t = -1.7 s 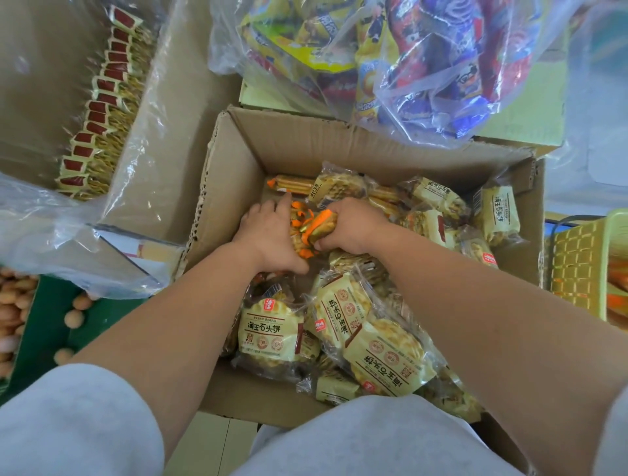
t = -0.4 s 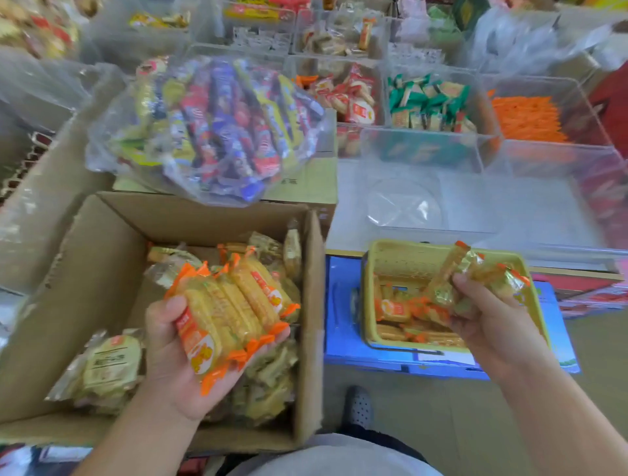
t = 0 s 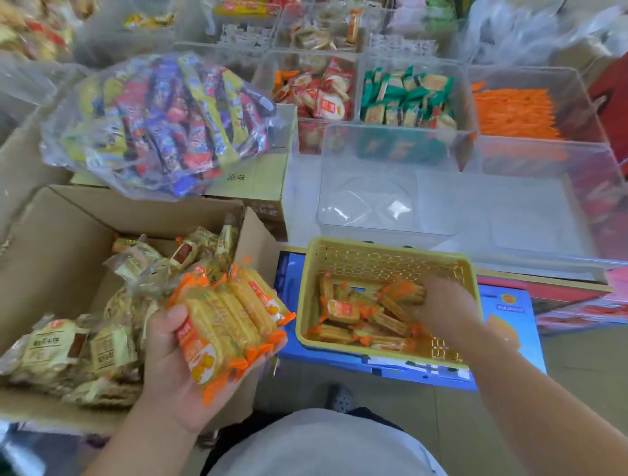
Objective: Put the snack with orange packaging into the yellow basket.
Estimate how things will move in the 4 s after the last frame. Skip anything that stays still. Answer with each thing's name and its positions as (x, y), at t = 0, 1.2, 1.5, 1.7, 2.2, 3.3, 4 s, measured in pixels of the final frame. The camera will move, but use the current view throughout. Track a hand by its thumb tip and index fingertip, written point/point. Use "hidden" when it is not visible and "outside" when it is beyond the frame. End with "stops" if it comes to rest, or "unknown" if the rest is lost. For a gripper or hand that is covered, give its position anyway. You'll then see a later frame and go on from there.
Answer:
stack of orange snack packs: (231, 324) (368, 305) (357, 301) stops
small bunch of orange snack packs: hidden hidden hidden hidden (163, 248) (163, 248) (175, 260)
left hand: (209, 292)/(256, 279) (382, 330)/(374, 267) (292, 324)/(287, 286) (164, 307)/(152, 275) (91, 361)/(108, 325) (148, 295)/(163, 287) (117, 275)/(124, 269)
right hand: (403, 304)/(415, 295) (424, 328)/(427, 313) (366, 300)/(375, 286) (253, 301)/(264, 282) (146, 243)/(179, 228) (62, 277)/(82, 278) (184, 262)/(192, 248)

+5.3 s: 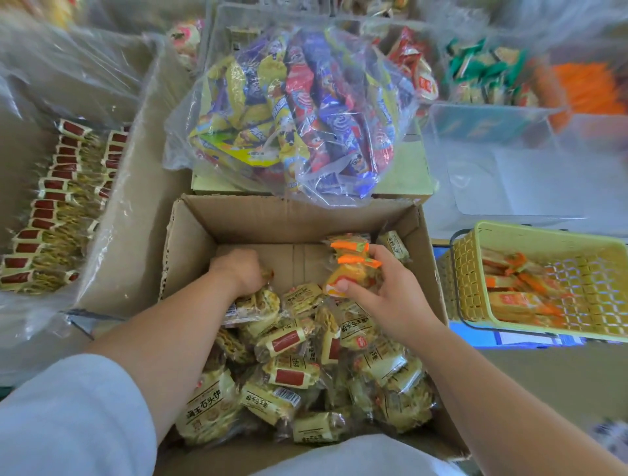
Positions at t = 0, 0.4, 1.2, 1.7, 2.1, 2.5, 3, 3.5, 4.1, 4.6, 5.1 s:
small bunch of orange snack packs: (350, 267) (410, 292) (575, 286) (544, 288) (555, 291) (554, 284) stops
single orange snack pack: hidden (320, 252) (488, 300) (500, 268) (499, 263) (493, 263) stops
left hand: (267, 275)/(254, 267) (319, 265)/(313, 253) (508, 297)/(516, 284) (531, 272)/(517, 252) (537, 278)/(512, 243) (442, 319)/(427, 315) (359, 432)/(320, 349) (276, 354)/(296, 323) (320, 393)/(296, 311) (318, 376)/(276, 296) (277, 357)/(289, 331)
right hand: (338, 282)/(348, 253) (401, 313)/(412, 274) (597, 304)/(589, 266) (587, 311)/(561, 274) (596, 303)/(573, 274) (539, 318)/(529, 290) (418, 385)/(396, 307) (354, 339)/(388, 302) (309, 325)/(358, 279) (328, 338)/(335, 308) (340, 385)/(346, 378)

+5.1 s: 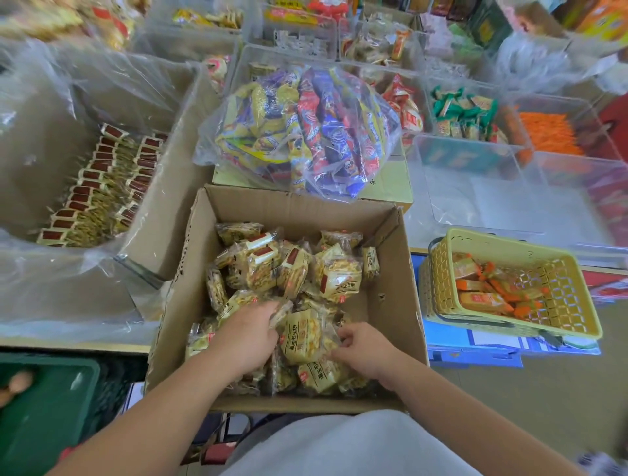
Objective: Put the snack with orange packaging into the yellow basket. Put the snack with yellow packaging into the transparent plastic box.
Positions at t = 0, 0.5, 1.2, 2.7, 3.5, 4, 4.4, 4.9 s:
yellow cracker packet: (304, 336) (338, 347) (377, 281) (510, 183) (444, 225) hidden hidden hidden
yellow cracker packet: hidden (311, 330) (300, 286) (476, 221) (472, 222) (493, 224) (507, 210) (497, 220)
yellow cracker packet: hidden hidden (324, 325) (501, 245) (499, 243) (515, 245) (505, 248) (506, 258)
left hand: (273, 326)/(284, 307) (322, 380)/(311, 305) (331, 299)/(302, 260) (489, 215)/(478, 211) (488, 213)/(470, 213) (511, 199)/(483, 207) (510, 217)/(482, 214) (494, 218)/(490, 219)
right hand: (326, 355)/(332, 350) (345, 327)/(336, 323) (398, 263)/(382, 261) (501, 193)/(495, 181) (444, 214)/(430, 225) (539, 213)/(489, 191) (529, 202)/(505, 199) (532, 251)/(513, 214)

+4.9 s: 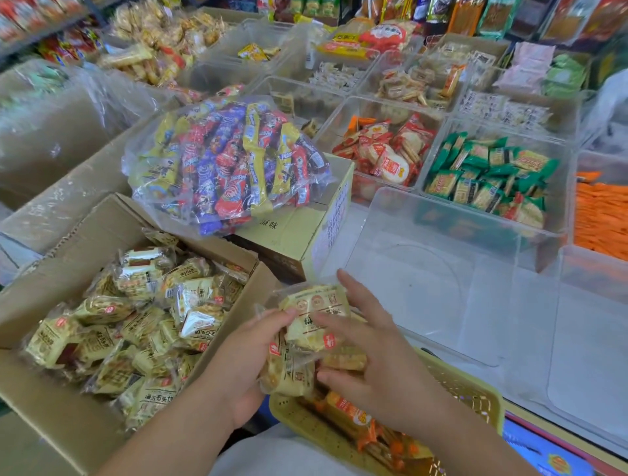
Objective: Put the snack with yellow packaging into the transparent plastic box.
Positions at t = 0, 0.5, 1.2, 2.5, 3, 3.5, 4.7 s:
yellow cracker packet: (316, 316) (387, 273) (363, 291) (368, 296) stops
yellow cracker packet: (287, 370) (290, 338) (274, 336) (369, 284) (364, 286) (359, 286) hidden
left hand: (301, 312)/(314, 312) (276, 290)/(300, 302) (264, 294)/(278, 294) (366, 328)/(336, 272) (366, 333)/(335, 270) (279, 340)/(278, 299) (55, 350)/(58, 308)
right hand: (317, 377)/(308, 316) (391, 278)/(389, 270) (358, 278)/(357, 269) (377, 283)/(369, 277) (364, 298)/(360, 278) (350, 289)/(363, 265) (159, 353)/(180, 293)

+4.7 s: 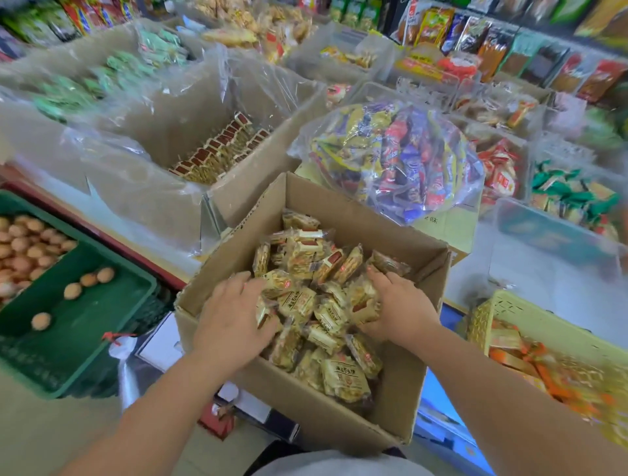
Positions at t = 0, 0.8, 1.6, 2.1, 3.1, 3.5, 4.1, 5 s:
yellow cracker packet: (365, 306) (399, 326) (518, 323) (529, 296) (487, 268) (471, 279) (479, 280) (479, 280)
yellow cracker packet: (359, 291) (394, 284) (532, 284) (538, 262) (516, 270) (516, 276) (529, 279) (531, 248)
yellow cracker packet: (261, 310) (303, 289) (508, 327) (534, 300) (508, 298) (508, 305) (518, 308) (523, 303)
left hand: (279, 316)/(264, 277) (320, 289)/(299, 283) (524, 298)/(494, 290) (529, 267)/(515, 258) (498, 270)/(489, 261) (499, 277)/(490, 269) (510, 277)/(504, 271) (511, 280)/(503, 278)
right hand: (359, 326)/(368, 273) (407, 327)/(395, 289) (585, 324)/(542, 261) (573, 281)/(566, 265) (502, 261)/(502, 264) (490, 274)/(482, 279) (534, 283)/(517, 263) (553, 255)/(539, 243)

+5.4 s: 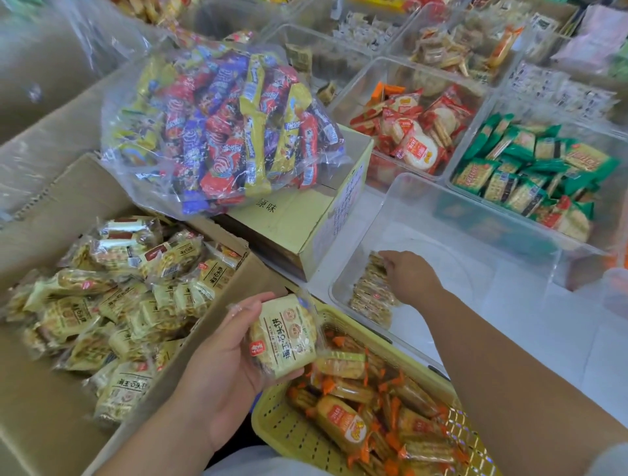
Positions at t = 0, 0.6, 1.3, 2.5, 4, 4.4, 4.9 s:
yellow cracker packet: (378, 263) (391, 262) stops
yellow cracker packet: (285, 337) (285, 314) (424, 247) (389, 250) stops
left hand: (256, 305)/(279, 294) (254, 283)/(279, 275) (372, 303)/(345, 256) (373, 312)/(339, 261) (207, 369)/(213, 331) (93, 342)/(95, 316) (150, 300)/(142, 291)
right hand: (392, 259)/(382, 259) (351, 296)/(353, 266) (426, 260)/(428, 236) (403, 254)/(406, 258) (250, 316)/(262, 283) (104, 377)/(136, 353) (115, 371)/(153, 349)

